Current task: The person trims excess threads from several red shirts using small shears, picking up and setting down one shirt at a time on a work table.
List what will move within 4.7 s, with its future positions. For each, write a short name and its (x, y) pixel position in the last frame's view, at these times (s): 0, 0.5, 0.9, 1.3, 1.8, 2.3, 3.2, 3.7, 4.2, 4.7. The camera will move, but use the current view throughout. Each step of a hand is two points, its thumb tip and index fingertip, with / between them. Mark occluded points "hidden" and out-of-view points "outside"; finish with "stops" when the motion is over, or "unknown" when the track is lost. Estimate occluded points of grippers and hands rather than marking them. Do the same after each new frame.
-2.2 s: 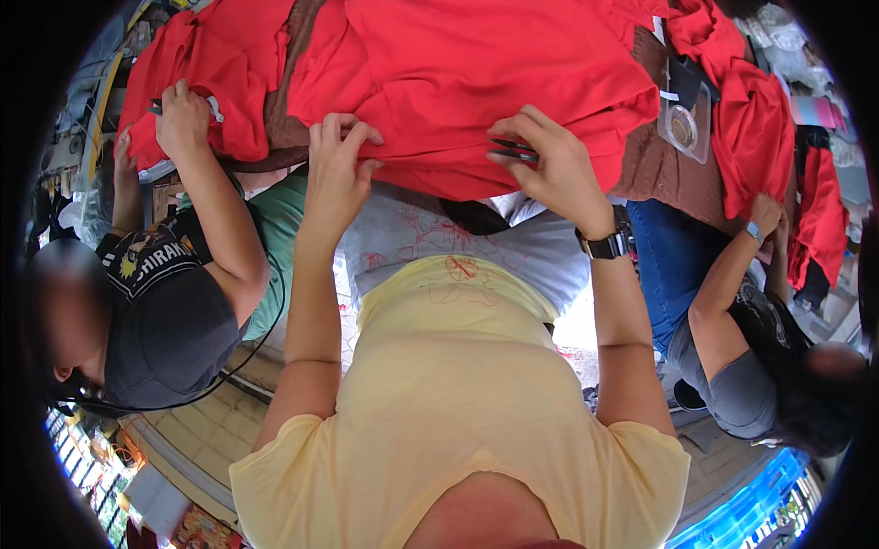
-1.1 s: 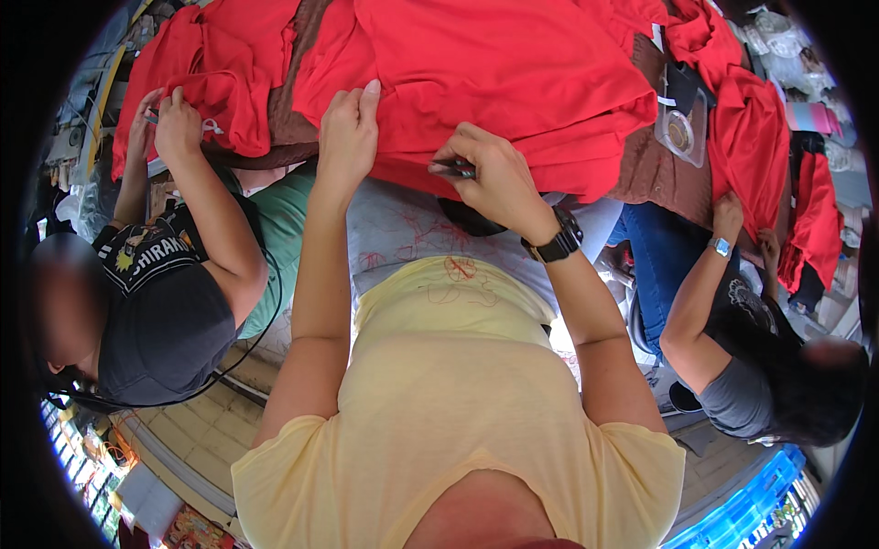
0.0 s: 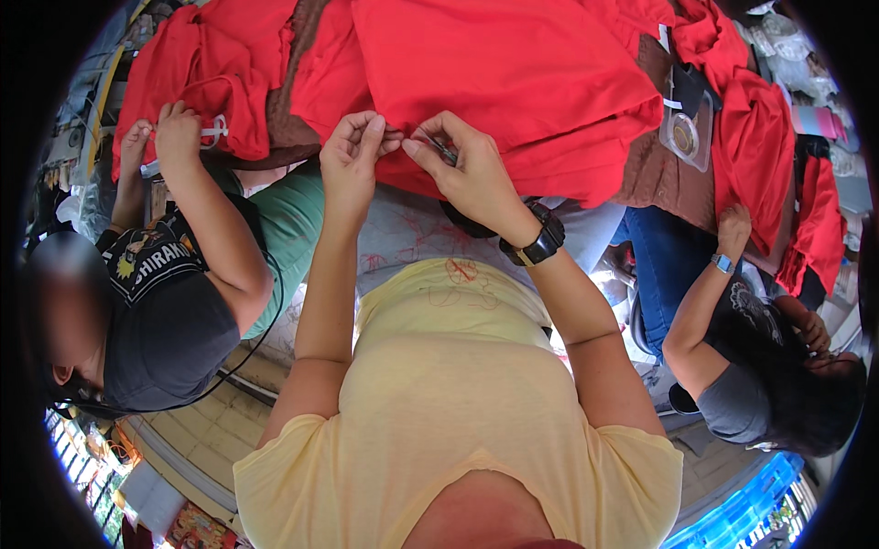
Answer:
small black thread shears: (439, 147) (399, 152) (387, 140) (383, 144) (486, 153) (633, 137) (468, 101) (456, 101) (483, 92) (474, 105)
left hand: (377, 116)/(385, 116) (372, 141)/(376, 140) (375, 143)/(371, 143) (373, 147)/(369, 143) (388, 171)/(378, 165) (302, 123)/(293, 120) (416, 89)/(409, 86) (418, 86)/(414, 91) (435, 126)/(428, 120) (420, 103)/(419, 105)
right hand: (413, 147)/(422, 144) (402, 140)/(399, 173) (389, 134)/(391, 164) (378, 129)/(385, 164) (451, 166)/(456, 154) (591, 134)/(599, 121) (455, 105)/(469, 82) (450, 103)/(458, 99) (464, 86)/(473, 84) (460, 108)/(462, 99)

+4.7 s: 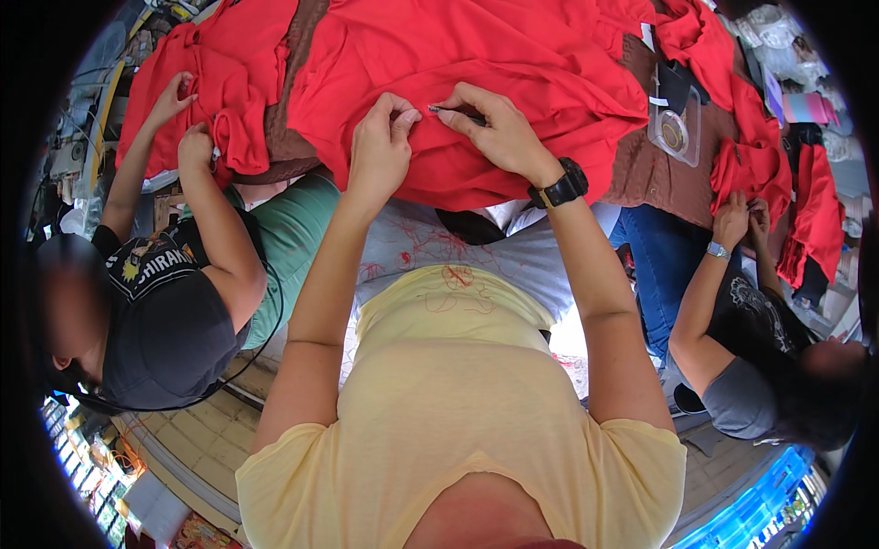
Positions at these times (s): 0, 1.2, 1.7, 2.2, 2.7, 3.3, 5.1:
small black thread shears: (460, 113) (621, 99) (355, 32) (384, 20) hidden hidden hidden
red shirt with small logo: (467, 96) (468, 85) (449, 97) (450, 118) (402, 28) (471, 12) outside
left hand: (409, 113)/(408, 115) (362, 108)/(348, 87) (384, 252)/(403, 238) (284, 244)/(283, 250) (258, 67)/(264, 63) (272, 27)/(274, 30) unknown
right hand: (447, 116)/(449, 107) (609, 99)/(615, 84) (380, 26)/(348, 30) (392, 18)/(378, 12) unknown

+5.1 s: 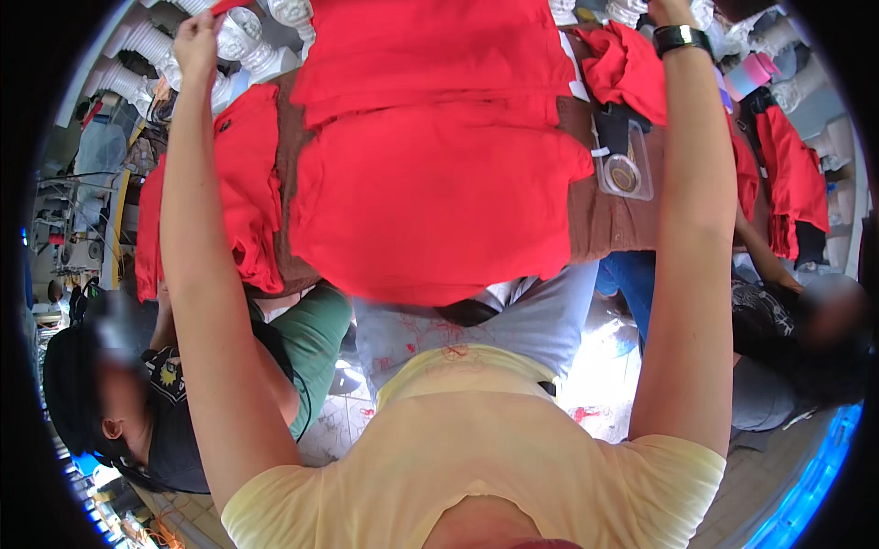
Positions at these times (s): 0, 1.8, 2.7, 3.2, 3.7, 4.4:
small black thread shears: hidden hidden (542, 288) (549, 218) (552, 224) (554, 224)
red shirt with white tag: (433, 203) (439, 173) (425, 201) stops
right hand: outside (673, 7)/outside (523, 288)/(532, 277) (521, 209)/(520, 215) (525, 214)/(524, 219) (526, 216)/(525, 221)

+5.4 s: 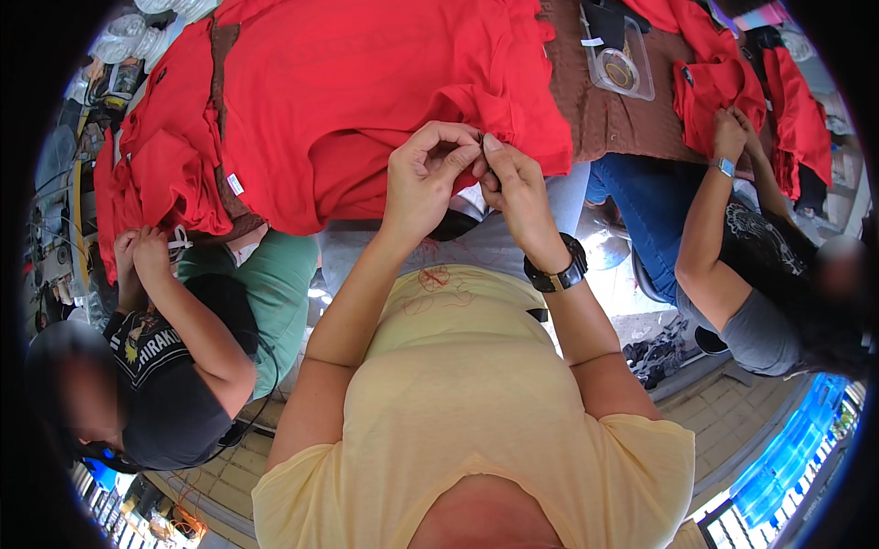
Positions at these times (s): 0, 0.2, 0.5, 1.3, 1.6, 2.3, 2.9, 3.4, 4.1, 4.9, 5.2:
small black thread shears: (486, 154) (483, 153) (555, 152) (539, 140) (539, 147) (506, 161) (555, 142) (546, 143) (546, 140) (559, 145) (556, 142)
left hand: (474, 149)/(473, 147) (471, 156)/(470, 153) (480, 213)/(473, 195) (483, 126)/(481, 115) (486, 127)/(483, 127) (494, 146)/(492, 146) (488, 149)/(481, 132) (500, 123)/(497, 121) (490, 122)/(496, 123) (501, 126)/(504, 119) (509, 130)/(509, 127)
right hand: (495, 137)/(480, 176) (493, 141)/(485, 179) (527, 140)/(533, 137) (501, 135)/(511, 126) (513, 135)/(517, 132) (511, 143)/(498, 180) (530, 132)/(525, 137) (513, 134)/(513, 128) (514, 134)/(512, 130) (540, 133)/(536, 137) (530, 133)/(525, 138)

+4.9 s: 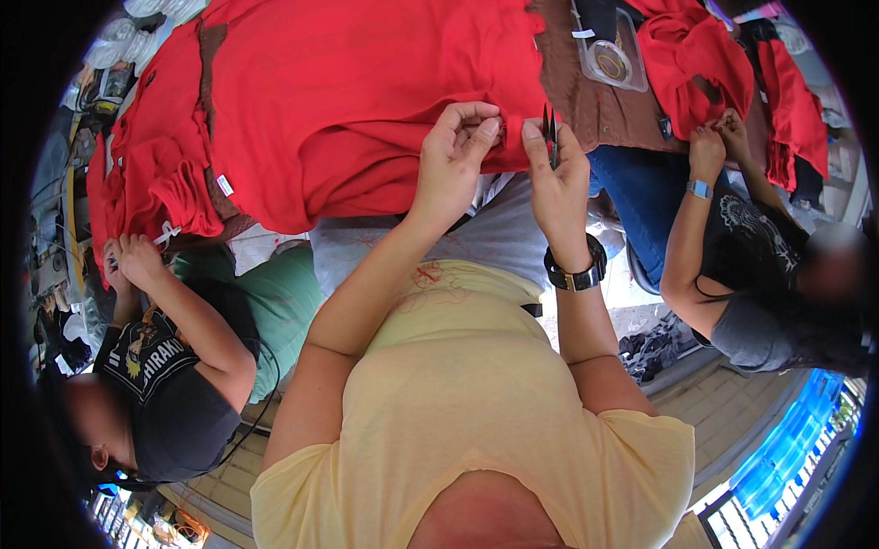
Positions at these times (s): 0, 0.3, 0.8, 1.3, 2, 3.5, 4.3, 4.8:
small black thread shears: (551, 139) (548, 135) (510, 166) (505, 171) (508, 167) (507, 155) (514, 164) (520, 161)
left hand: (491, 120)/(494, 113) (499, 124)/(499, 121) (493, 120)/(498, 120) (497, 130)/(498, 131) (499, 135)/(498, 140) (496, 134)/(497, 139) (503, 140)/(501, 145) (496, 142)/(496, 144)
right hand: (532, 126)/(527, 131) (521, 127)/(516, 132) (521, 157)/(491, 178) (517, 148)/(495, 180) (517, 145)/(498, 179) (518, 156)/(499, 182) (523, 155)/(505, 188) (527, 152)/(514, 190)

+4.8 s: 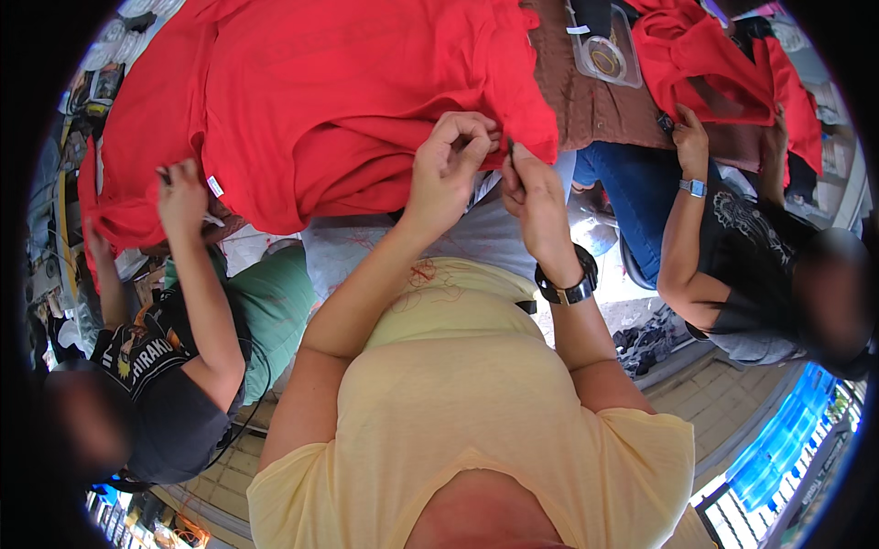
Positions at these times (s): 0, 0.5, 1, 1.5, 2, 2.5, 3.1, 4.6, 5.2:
small black thread shears: (512, 156) (545, 124) (549, 144) (517, 112) (514, 141) (458, 168) (526, 132) (522, 106) (512, 146)
red shirt with white tag: (372, 104) (367, 93) (363, 96) (355, 99) (350, 103) (354, 107) (355, 106) (357, 103) (363, 107)
left hand: (487, 138)/(488, 140) (449, 143)/(434, 123) (447, 131)/(434, 98) (443, 131)/(435, 107) (439, 124)/(434, 122) (436, 135)/(439, 138) (452, 138)/(441, 120) (445, 142)/(436, 101) (455, 150)/(441, 105)
right hand: (519, 147)/(506, 186) (519, 115)/(517, 123) (512, 118)/(521, 110) (483, 115)/(475, 121) (476, 127)/(469, 146) (467, 137)/(445, 183) (502, 121)/(496, 92) (485, 101)/(496, 81) (492, 148)/(501, 138)

